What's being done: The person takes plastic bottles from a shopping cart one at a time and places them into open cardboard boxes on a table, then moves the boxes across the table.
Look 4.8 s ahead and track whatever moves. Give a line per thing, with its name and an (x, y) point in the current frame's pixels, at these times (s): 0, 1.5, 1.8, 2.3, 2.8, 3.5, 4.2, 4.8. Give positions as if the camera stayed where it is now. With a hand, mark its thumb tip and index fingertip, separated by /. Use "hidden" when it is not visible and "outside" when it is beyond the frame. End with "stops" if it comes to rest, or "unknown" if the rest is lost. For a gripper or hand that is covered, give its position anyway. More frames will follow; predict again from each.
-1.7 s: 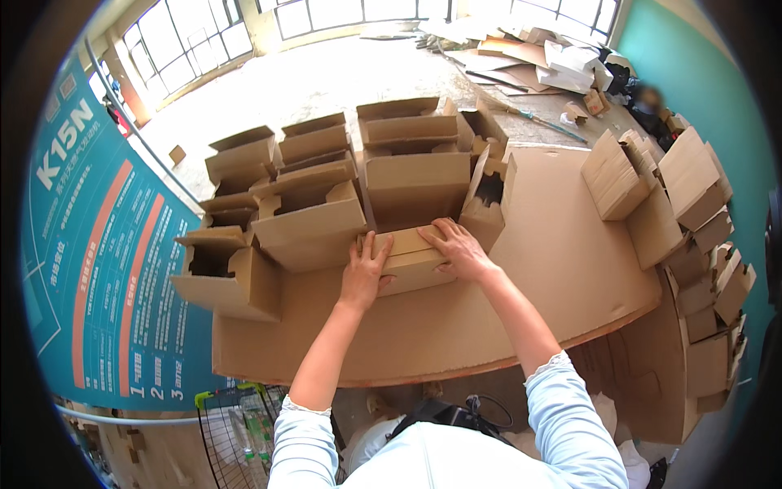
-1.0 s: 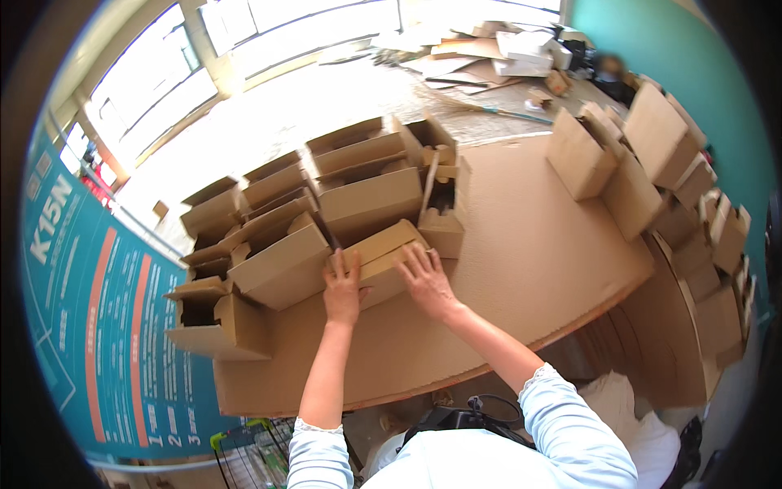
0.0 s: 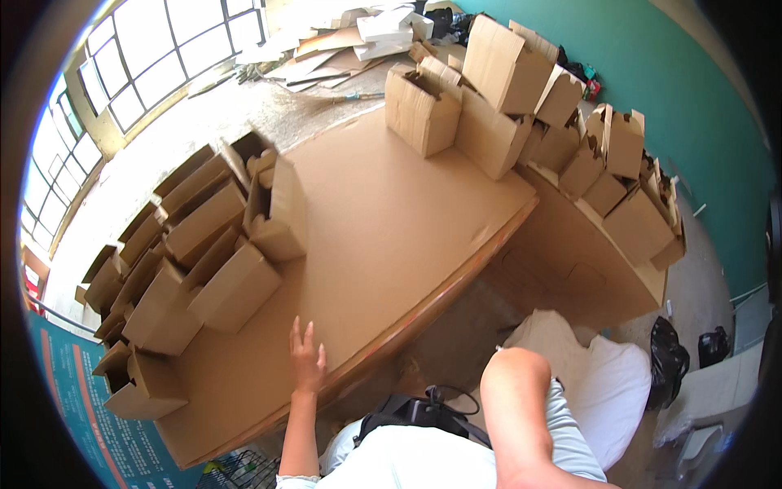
brown cardboard box: (505, 65) (319, 259) (225, 384) (232, 374) (230, 365) (244, 375) (233, 381) (234, 378)
clear plastic bottle with green cap: hidden hidden hidden outside outside (127, 447) (260, 366) hidden
left hand: (321, 349)/(311, 325) outside outside outside outside (183, 460)/(131, 412) (250, 367)/(251, 364) outside

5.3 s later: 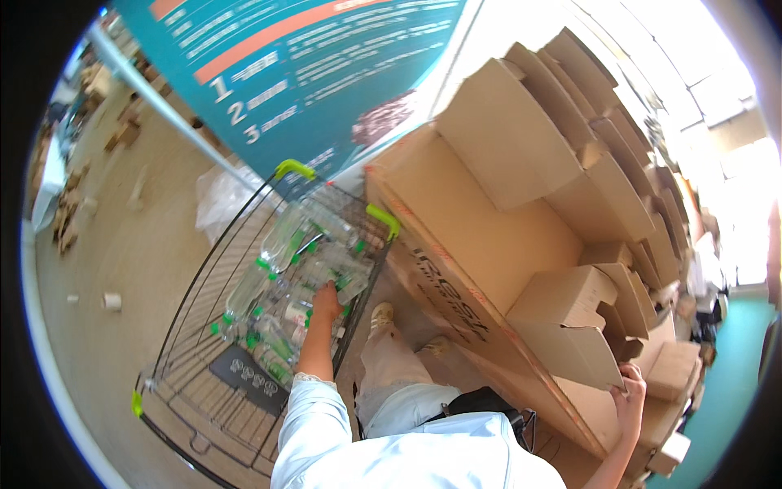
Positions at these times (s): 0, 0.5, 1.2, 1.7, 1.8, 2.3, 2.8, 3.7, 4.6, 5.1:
brown cardboard box: (577, 320) (589, 325) (607, 336) (607, 332) (606, 333) (597, 332) (592, 334) (567, 324) (664, 341) (681, 302)
clear plastic bottle with green cap: (346, 289) (313, 260) (669, 369) (586, 359) (582, 361) hidden hidden hidden hidden hidden
left hand: (340, 309)/(329, 283) (309, 286)/(282, 265) (602, 364)/(621, 322) (533, 347)/(532, 331) (531, 343)/(529, 331) (564, 332)/(583, 289) (565, 319)/(593, 282) (504, 333)/(514, 311) (600, 359)/(624, 343) (556, 367)/(571, 350)
right hand: (607, 392)/(613, 380) (594, 389)/(600, 383) (591, 387)/(599, 387) (586, 385)/(593, 388) (586, 385)/(594, 386) (574, 373)/(607, 355) (586, 352)/(613, 326) (566, 376)/(608, 328) (645, 336)/(664, 345) (676, 284)/(682, 296)

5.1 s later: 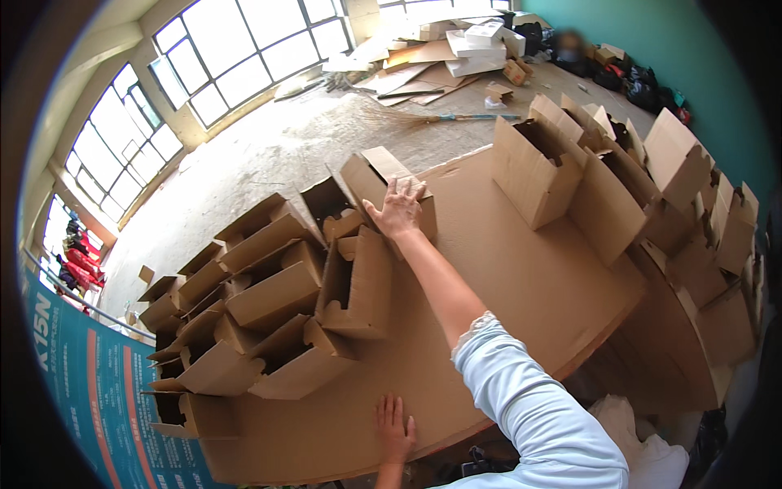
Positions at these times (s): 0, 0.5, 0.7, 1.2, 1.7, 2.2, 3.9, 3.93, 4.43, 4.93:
brown cardboard box: (536, 169) (541, 169) (532, 195) (425, 406) (285, 459) (294, 437) (275, 474) (275, 473) (271, 468) (285, 451)
clear plastic bottle with green cap: hidden hidden hidden hidden outside outside (320, 454) (324, 450) (315, 441) (315, 441)
left hand: (412, 420)/(399, 399) (407, 417)/(396, 396) (406, 416)/(395, 396) (397, 443)/(379, 424) outside outside (313, 474)/(309, 449) (314, 472)/(310, 450) (291, 453)/(289, 429) outside
right hand: (366, 202)/(398, 175) (538, 191)/(544, 177) (544, 220)/(551, 209) (491, 433)/(489, 433) (339, 485)/(329, 480) (340, 480)/(326, 468) outside outside outside/(327, 488) (343, 466)/(334, 465)

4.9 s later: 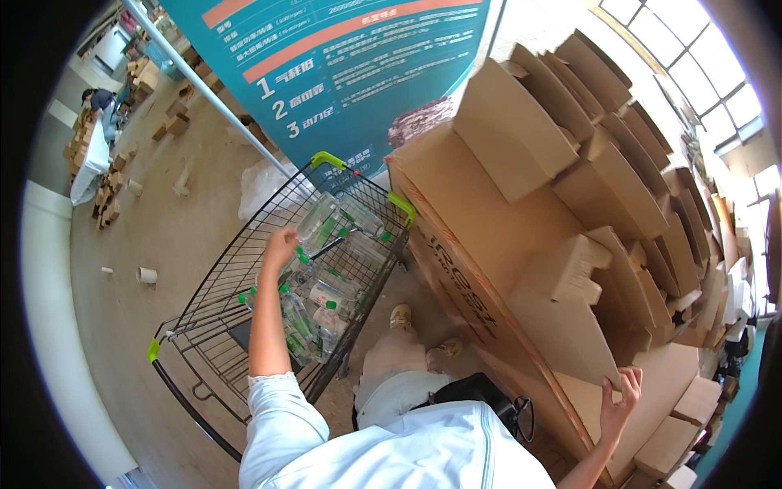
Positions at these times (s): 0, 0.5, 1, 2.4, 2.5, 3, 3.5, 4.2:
brown cardboard box: (580, 308) (586, 320) (582, 310) (622, 332) (622, 332) (602, 316) (585, 314) (582, 235)
clear plastic bottle with green cap: (314, 220) (318, 225) (321, 217) (602, 356) (602, 356) hidden hidden hidden
left hand: (298, 240)/(297, 235) (321, 227)/(314, 210) (326, 234)/(305, 214) (572, 335)/(573, 321) (607, 322)/(619, 299) (563, 283)/(598, 233) (529, 317)/(586, 269) (520, 237)/(571, 205)
right hand: (605, 383)/(611, 379) (610, 400)/(619, 394) (599, 394)/(611, 390) (593, 388)/(621, 373) (605, 391)/(639, 378) (620, 332)/(654, 321) (567, 373)/(608, 335) (590, 286)/(612, 248)

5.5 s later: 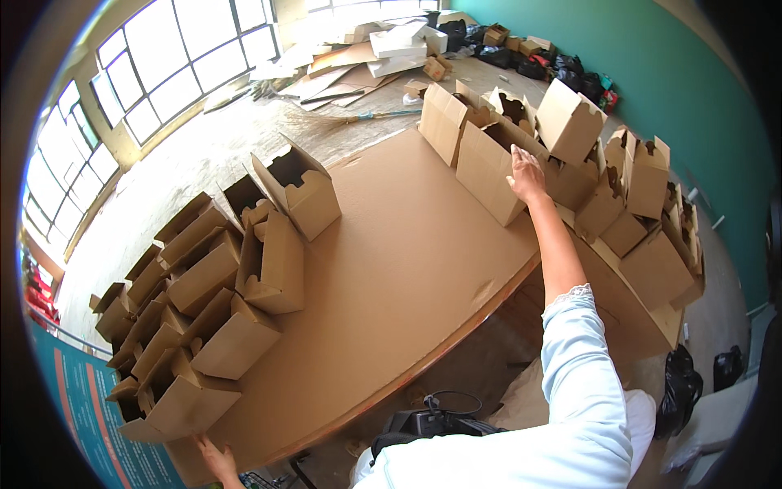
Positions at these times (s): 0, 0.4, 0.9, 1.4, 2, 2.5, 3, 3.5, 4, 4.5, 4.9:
brown cardboard box: (495, 169) (453, 192) (236, 428) (265, 396) (280, 374) (242, 416) (218, 423) (236, 406) (238, 402) (217, 429) (243, 420)
clear plastic bottle with green cap: hidden hidden hidden outside outside outside outside (267, 387) (290, 385) hidden hidden
left hand: (221, 447)/(197, 429) (261, 476)/(245, 468) outside outside outside outside outside/(141, 468) (263, 420)/(254, 387) (277, 390)/(277, 389) (198, 443)/(183, 412) outside
right hand: (511, 174)/(513, 148) (461, 215)/(466, 210) (324, 403)/(324, 398) (330, 366)/(315, 359) (332, 366)/(329, 349) (317, 396)/(302, 389) (296, 428)/(283, 415) (292, 423)/(288, 417) (291, 424)/(287, 418) (300, 406)/(292, 402) (304, 383)/(296, 379)

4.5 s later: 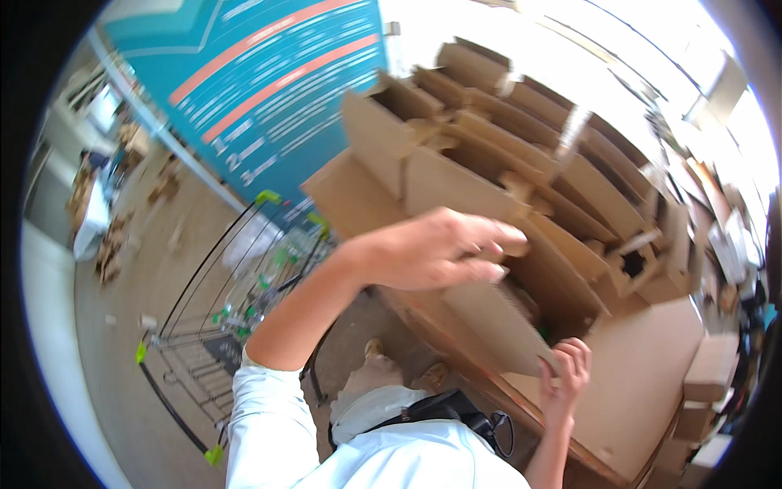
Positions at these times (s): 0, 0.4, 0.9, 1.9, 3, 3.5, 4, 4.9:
brown cardboard box: (525, 300) (524, 302) (547, 315) (519, 296) (530, 308) (527, 298) (519, 306) (550, 335)
clear plastic bottle with green cap: (242, 302) (242, 302) (242, 306) (256, 193) (511, 313) hidden hidden hidden
left hand: (494, 275)/(518, 237) (249, 308)/(241, 301) (249, 301)/(245, 294) (251, 189)/(241, 163) (490, 313)/(490, 310) (474, 285)/(487, 251) (488, 294)/(516, 256) (489, 343)/(527, 277)
right hand: (542, 361)/(551, 357) (571, 361)/(573, 352) (588, 369)/(592, 361) (538, 354)/(544, 349) (529, 368)/(536, 369) (532, 350)/(570, 332) (514, 343)/(550, 316) (540, 392)/(582, 347)

